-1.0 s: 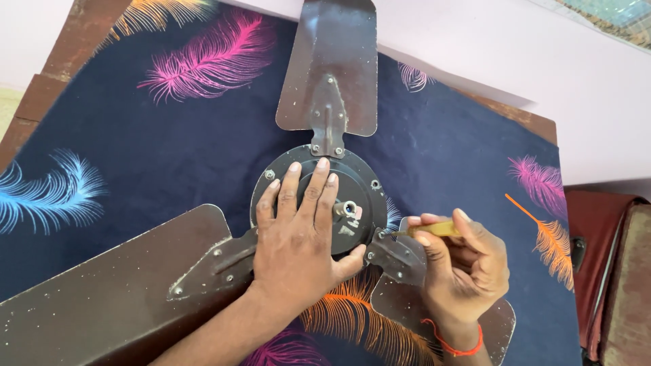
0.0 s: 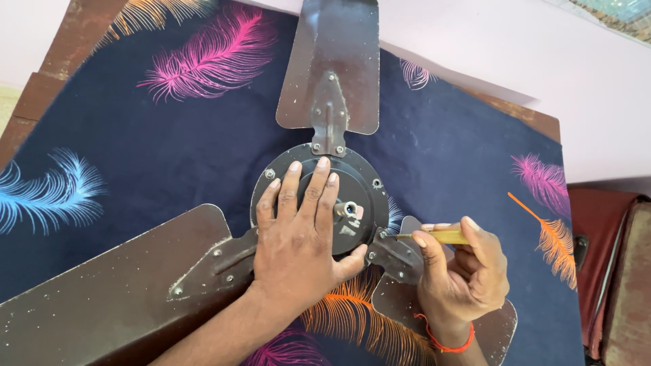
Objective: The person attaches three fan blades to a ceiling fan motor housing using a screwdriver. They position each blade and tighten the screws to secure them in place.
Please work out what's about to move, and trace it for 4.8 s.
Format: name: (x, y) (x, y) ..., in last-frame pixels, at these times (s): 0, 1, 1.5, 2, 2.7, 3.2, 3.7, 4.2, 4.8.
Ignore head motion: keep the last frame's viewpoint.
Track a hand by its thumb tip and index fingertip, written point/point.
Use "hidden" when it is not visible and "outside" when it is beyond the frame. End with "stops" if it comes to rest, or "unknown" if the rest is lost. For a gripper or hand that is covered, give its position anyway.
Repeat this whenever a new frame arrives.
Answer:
yellow-handled screwdriver: (437, 236) (438, 237) (431, 233) (430, 232) (428, 231) (443, 252) (428, 257) (424, 266) (422, 267)
right hand: (420, 234)/(469, 219) (437, 239)/(469, 218) (436, 240)/(464, 216) (422, 234)/(459, 215) (421, 230)/(453, 209) (435, 251)/(477, 231) (417, 262)/(467, 253) (415, 268)/(466, 259) (414, 269)/(463, 263)

